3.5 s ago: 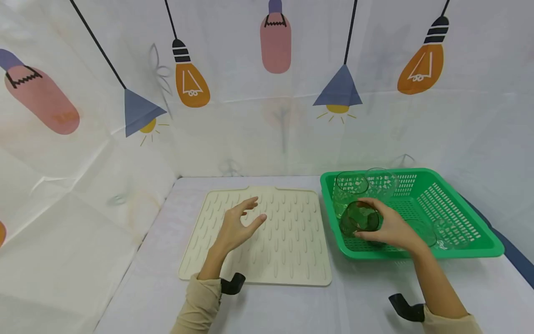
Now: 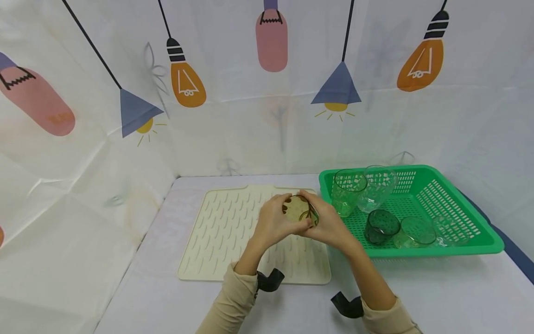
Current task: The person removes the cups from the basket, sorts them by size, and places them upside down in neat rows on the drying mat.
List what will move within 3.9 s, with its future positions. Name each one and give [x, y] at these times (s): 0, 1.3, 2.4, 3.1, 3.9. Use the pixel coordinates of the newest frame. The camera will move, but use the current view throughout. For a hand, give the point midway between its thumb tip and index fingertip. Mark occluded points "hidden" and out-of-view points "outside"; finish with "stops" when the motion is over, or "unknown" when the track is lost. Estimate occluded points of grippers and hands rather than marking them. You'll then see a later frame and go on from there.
small amber glass cup: [300, 211] [296, 206] [299, 203] [296, 200] [287, 200]
left hand: [302, 209] [283, 201] [277, 209] [231, 241] [188, 266]
right hand: [298, 212] [311, 210] [312, 199] [309, 195] [298, 197]

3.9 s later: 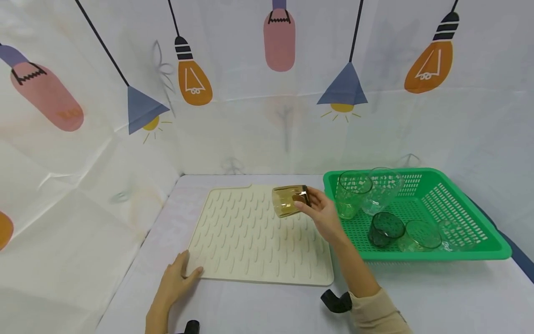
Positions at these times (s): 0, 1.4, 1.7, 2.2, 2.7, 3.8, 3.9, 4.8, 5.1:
small amber glass cup: [291, 200] [262, 196] [254, 196] [244, 197] [232, 202] [227, 206] stops
right hand: [302, 197] [270, 191] [260, 192] [247, 192] [232, 197] [231, 205] [233, 204] [268, 205] [284, 208]

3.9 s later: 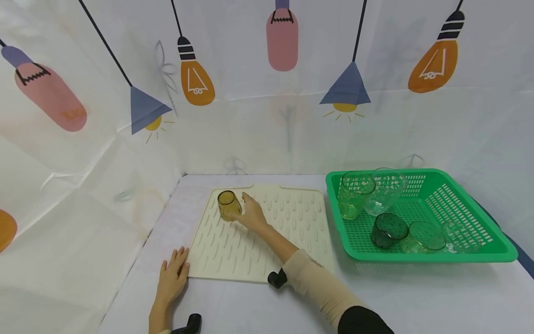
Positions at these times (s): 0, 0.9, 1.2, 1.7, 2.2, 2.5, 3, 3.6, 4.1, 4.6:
right hand: [236, 204] [270, 205] [286, 208] [317, 213] [342, 216] [358, 217] [372, 222] [382, 227] [383, 233] [382, 236]

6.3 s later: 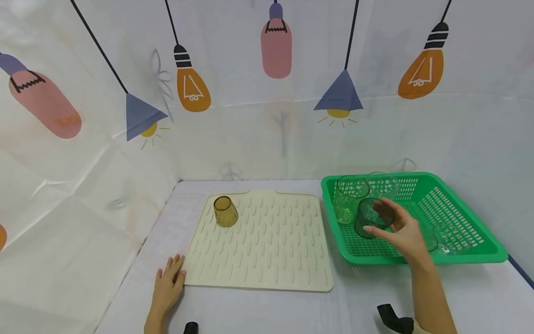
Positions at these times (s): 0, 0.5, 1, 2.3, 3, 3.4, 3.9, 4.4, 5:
small gray glass cup: [374, 218] [363, 216] [350, 214] [320, 218] [308, 221] [305, 222] [303, 222] [301, 222] [298, 223]
right hand: [379, 216] [368, 213] [353, 212] [320, 217] [308, 220] [305, 220] stops

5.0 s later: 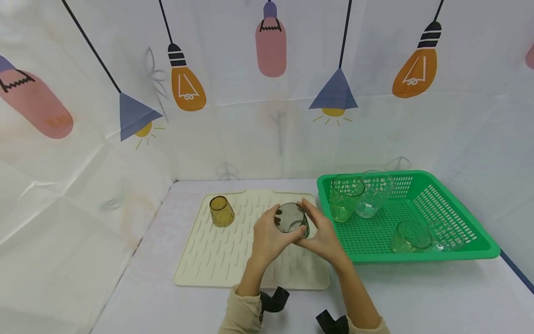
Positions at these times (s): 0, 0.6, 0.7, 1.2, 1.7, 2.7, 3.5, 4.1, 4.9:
small gray glass cup: [292, 221] [289, 218] [289, 218] [289, 216] [291, 216] [294, 220] [292, 222] [281, 218] [266, 212]
left hand: [293, 217] [277, 215] [277, 215] [276, 214] [277, 216] [205, 252] [182, 261] stops
right hand: [299, 221] [306, 222] [306, 221] [300, 219] [299, 216] [305, 217] [301, 218] [289, 213] [271, 207]

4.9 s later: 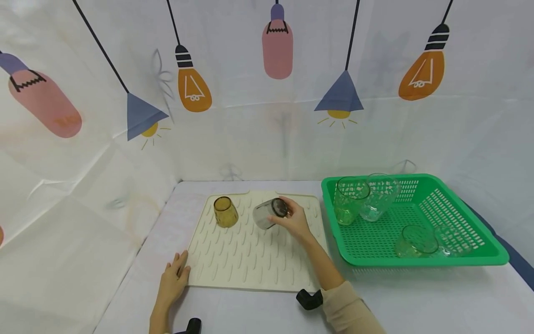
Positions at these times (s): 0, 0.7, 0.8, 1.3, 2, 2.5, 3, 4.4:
small gray glass cup: [270, 213] [258, 208] [256, 209] [251, 211] [247, 211] stops
right hand: [275, 208] [260, 204] [259, 204] [253, 205] [246, 205] [244, 206] [252, 210] [300, 219]

